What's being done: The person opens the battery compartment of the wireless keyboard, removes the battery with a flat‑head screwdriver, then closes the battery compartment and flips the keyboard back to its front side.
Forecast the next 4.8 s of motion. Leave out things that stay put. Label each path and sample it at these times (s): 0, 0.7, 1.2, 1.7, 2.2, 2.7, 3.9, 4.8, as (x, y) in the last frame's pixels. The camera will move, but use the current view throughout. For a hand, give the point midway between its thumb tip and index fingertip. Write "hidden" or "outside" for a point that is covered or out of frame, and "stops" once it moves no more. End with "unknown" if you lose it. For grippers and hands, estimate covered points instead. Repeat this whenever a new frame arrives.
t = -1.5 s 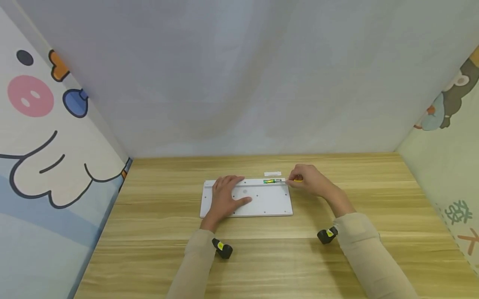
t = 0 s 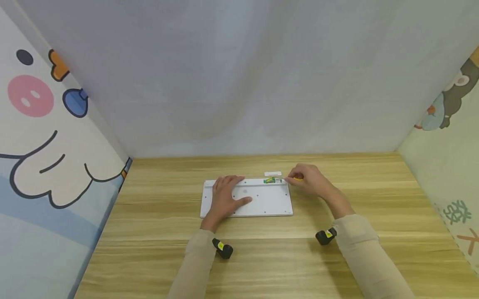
yellow-handled screwdriver: (299, 179) (299, 181) (305, 180) (313, 184) (316, 190) (318, 193) hidden (318, 193)
right hand: (282, 178) (283, 179) (289, 178) (297, 178) (303, 181) (307, 184) (285, 176) (269, 179)

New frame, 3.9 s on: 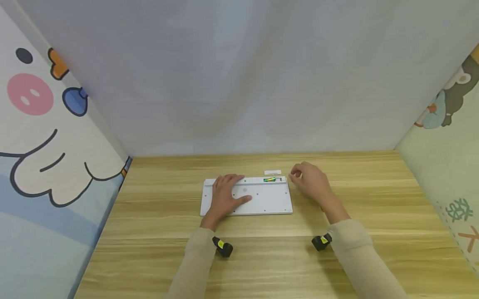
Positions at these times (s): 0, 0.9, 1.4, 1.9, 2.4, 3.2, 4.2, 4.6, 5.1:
green battery: (269, 179) (270, 179) (270, 179) (276, 175) (288, 169) (296, 171) (297, 173) (297, 173) hidden
right hand: (285, 174) (269, 178) (270, 177) (276, 173) (288, 167) (295, 169) (296, 171) (291, 169) (279, 168)

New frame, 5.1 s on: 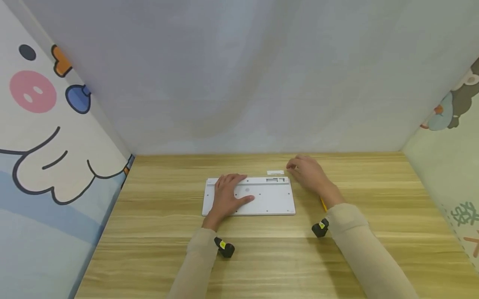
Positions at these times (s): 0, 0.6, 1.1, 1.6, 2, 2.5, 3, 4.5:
right hand: (282, 168) (273, 171) (272, 170) (274, 170) (275, 168) (275, 169) (274, 174) (272, 176)

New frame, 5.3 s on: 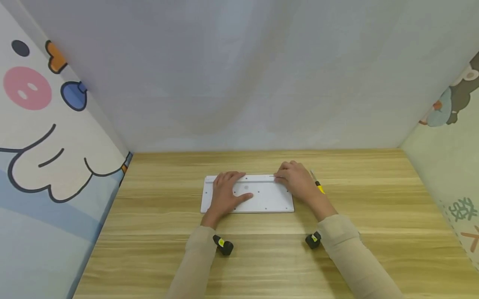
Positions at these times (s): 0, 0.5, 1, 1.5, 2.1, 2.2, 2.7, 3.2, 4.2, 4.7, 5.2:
white wireless keyboard: (247, 194) (247, 194) (247, 194) (247, 194) (247, 194) (247, 194) (247, 195) (247, 192) (250, 175) (255, 173) (254, 171)
left hand: (246, 181) (246, 181) (246, 181) (262, 179) (283, 189) (283, 189) (284, 190) (284, 185) (277, 160) (271, 153) (256, 147)
right hand: (270, 176) (270, 176) (277, 174) (298, 177) (312, 184) stops

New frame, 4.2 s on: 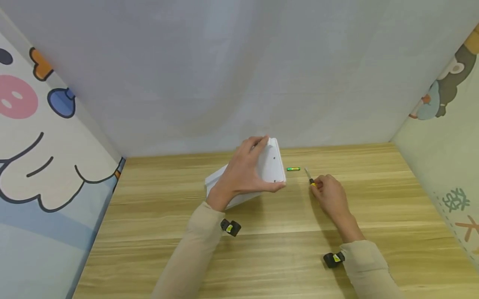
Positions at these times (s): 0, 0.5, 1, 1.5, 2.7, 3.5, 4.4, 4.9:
white wireless keyboard: (243, 175) (247, 173) (245, 171) (246, 170) (255, 171) (253, 172) (251, 176) (250, 179)
left hand: (271, 159) (263, 152) (247, 147) (239, 145) (243, 142) (226, 147) (209, 167) (208, 176)
right hand: (306, 183) (306, 183) (307, 182) (288, 174) (258, 195) (268, 193) (282, 182) (286, 180)

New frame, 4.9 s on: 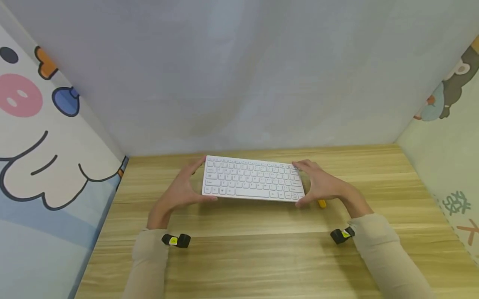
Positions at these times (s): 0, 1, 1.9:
left hand: (211, 176) (216, 188) (216, 188)

